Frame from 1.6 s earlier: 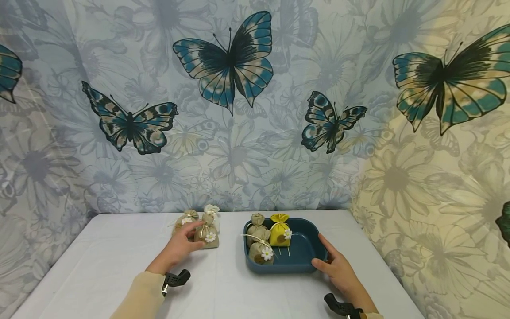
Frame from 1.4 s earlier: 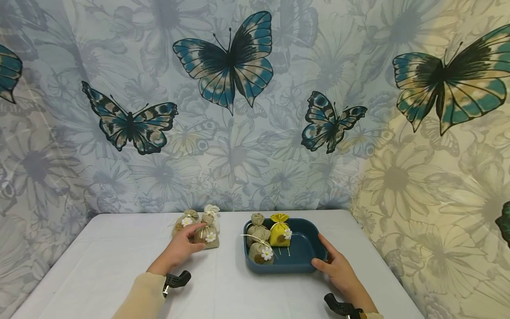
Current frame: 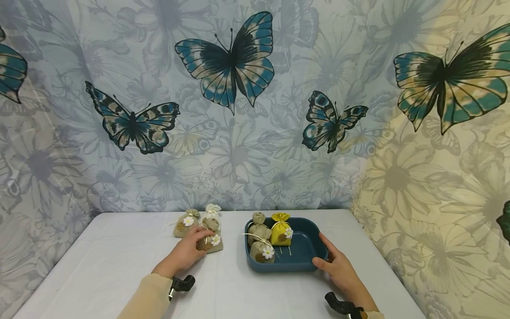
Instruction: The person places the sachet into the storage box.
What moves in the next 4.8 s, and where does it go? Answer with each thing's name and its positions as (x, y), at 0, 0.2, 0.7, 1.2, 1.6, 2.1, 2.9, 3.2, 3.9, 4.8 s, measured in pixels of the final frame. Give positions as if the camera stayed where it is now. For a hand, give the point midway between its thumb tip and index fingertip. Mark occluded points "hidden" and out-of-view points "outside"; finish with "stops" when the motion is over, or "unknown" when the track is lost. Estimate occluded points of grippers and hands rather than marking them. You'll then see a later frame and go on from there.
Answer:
beige burlap sachet with white flower: (212, 239) (212, 240) (214, 242) (216, 248) (216, 251) (216, 249) (226, 238) (240, 231) (270, 232) (300, 241)
left hand: (216, 245) (216, 246) (217, 248) (218, 253) (219, 254) (218, 253) (230, 239) (243, 232) (273, 233) (306, 243)

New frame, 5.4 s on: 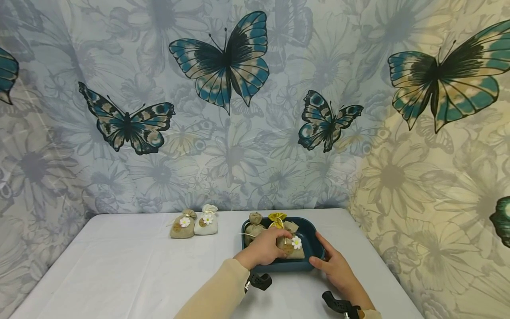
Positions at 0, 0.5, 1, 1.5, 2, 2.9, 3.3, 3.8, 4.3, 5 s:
beige burlap sachet with white flower: (292, 245) (287, 248) (284, 248) stops
beige burlap sachet with white flower: (182, 226) (182, 226) (182, 226) (182, 226) (182, 226) (182, 226) (184, 225) (182, 227) (184, 231) (185, 237)
left hand: (298, 249) (292, 251) (288, 249) (272, 237) (243, 225) (189, 219) (190, 221) (190, 226) (191, 233) (188, 243)

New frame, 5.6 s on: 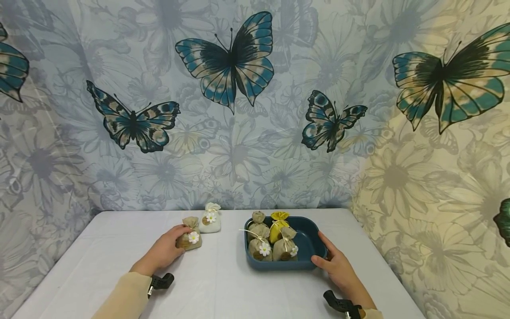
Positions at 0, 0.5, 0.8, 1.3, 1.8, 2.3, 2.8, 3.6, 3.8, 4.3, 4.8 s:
beige burlap sachet with white flower: (190, 237) (198, 245) (201, 244) (206, 233) (226, 221) (270, 218) (301, 225) (305, 235) stops
left hand: (193, 241) (201, 248) (205, 246) (208, 236) (230, 224) (275, 217) (307, 224) (312, 234) (311, 234) (311, 231) (296, 220)

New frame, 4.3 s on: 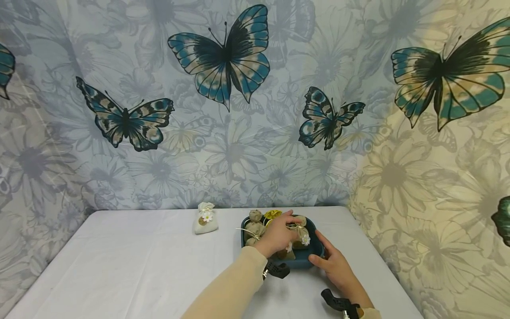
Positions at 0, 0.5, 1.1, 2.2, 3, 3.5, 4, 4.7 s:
white sachet with white flower: (206, 221) (206, 221) hidden (206, 220) (209, 224) (211, 229) (212, 234) (212, 237)
left hand: (308, 230) (293, 219) (242, 201) (209, 219) (215, 228) (216, 232) (218, 237) (218, 238)

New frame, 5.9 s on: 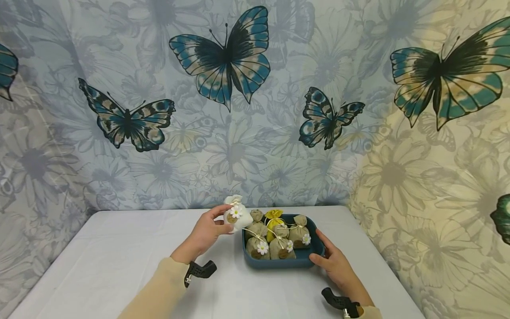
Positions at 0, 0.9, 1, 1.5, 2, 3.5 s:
white sachet with white flower: (237, 215) (295, 233) (298, 235) (308, 241) (306, 241) (303, 241)
left hand: (240, 218) (299, 236) (302, 238) (314, 244) (312, 248) (302, 243)

